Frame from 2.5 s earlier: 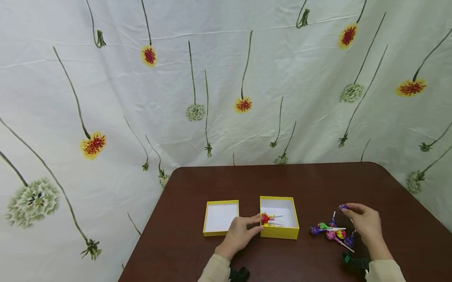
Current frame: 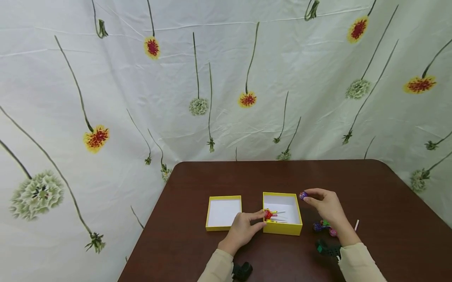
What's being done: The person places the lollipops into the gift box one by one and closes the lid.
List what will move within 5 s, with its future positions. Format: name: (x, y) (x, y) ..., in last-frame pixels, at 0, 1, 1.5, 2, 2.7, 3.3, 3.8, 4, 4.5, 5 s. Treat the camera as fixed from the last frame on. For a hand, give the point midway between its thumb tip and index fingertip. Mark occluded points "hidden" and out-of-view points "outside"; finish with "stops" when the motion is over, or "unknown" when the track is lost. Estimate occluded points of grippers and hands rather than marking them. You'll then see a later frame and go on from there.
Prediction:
purple lollipop: (304, 195) (286, 196) (275, 199) (269, 201) (269, 203) stops
right hand: (295, 195) (277, 195) (267, 199) (261, 200) (260, 202) (260, 203) (260, 197) (263, 196) (291, 199) (306, 218)

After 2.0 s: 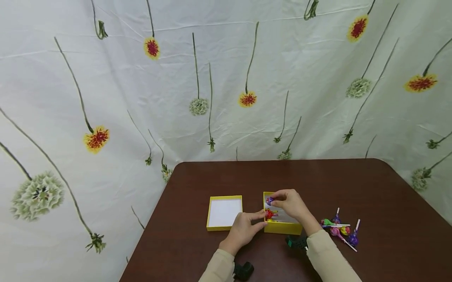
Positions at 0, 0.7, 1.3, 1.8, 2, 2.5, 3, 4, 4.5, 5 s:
right hand: (261, 199) (260, 202) (261, 203) (261, 197) (264, 196) (291, 198) (306, 217) (303, 226) (303, 228) (303, 225)

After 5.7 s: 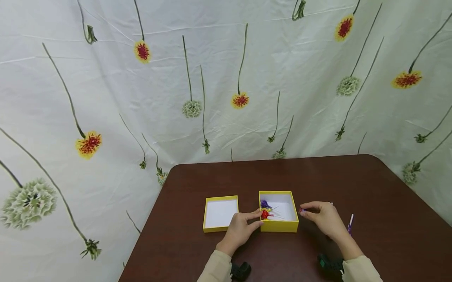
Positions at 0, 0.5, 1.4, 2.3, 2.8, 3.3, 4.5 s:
purple lollipop: (302, 211) (292, 206) (273, 197) (265, 202) stops
right hand: (291, 210) (281, 204) (262, 196) (254, 201) (254, 202) (254, 201) (288, 194)

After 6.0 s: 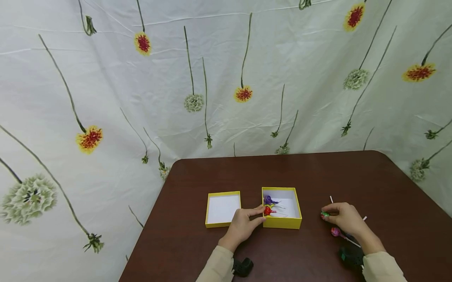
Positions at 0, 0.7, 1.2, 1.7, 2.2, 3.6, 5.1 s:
green lollipop: (325, 215) (323, 215) (320, 210) (309, 203) (290, 197) (268, 203) (270, 205)
right hand: (312, 214) (311, 214) (308, 209) (298, 203) (281, 196) (259, 201) (261, 199)

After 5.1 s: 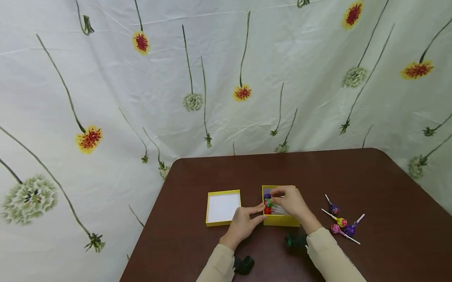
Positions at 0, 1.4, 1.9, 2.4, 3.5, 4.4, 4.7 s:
purple lollipop: (333, 209) (333, 209) (333, 208) (332, 208) (328, 203) (323, 196) (322, 194)
right hand: (261, 197) (322, 203) (323, 207) (324, 209) (316, 203) (313, 196) (312, 191)

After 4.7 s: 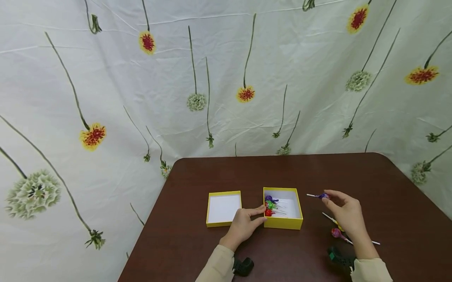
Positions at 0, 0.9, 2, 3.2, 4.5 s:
purple lollipop: (324, 197) (309, 190) (274, 210) (270, 212) (270, 212)
right hand: (314, 194) (298, 187) (263, 210) (262, 209) (330, 215)

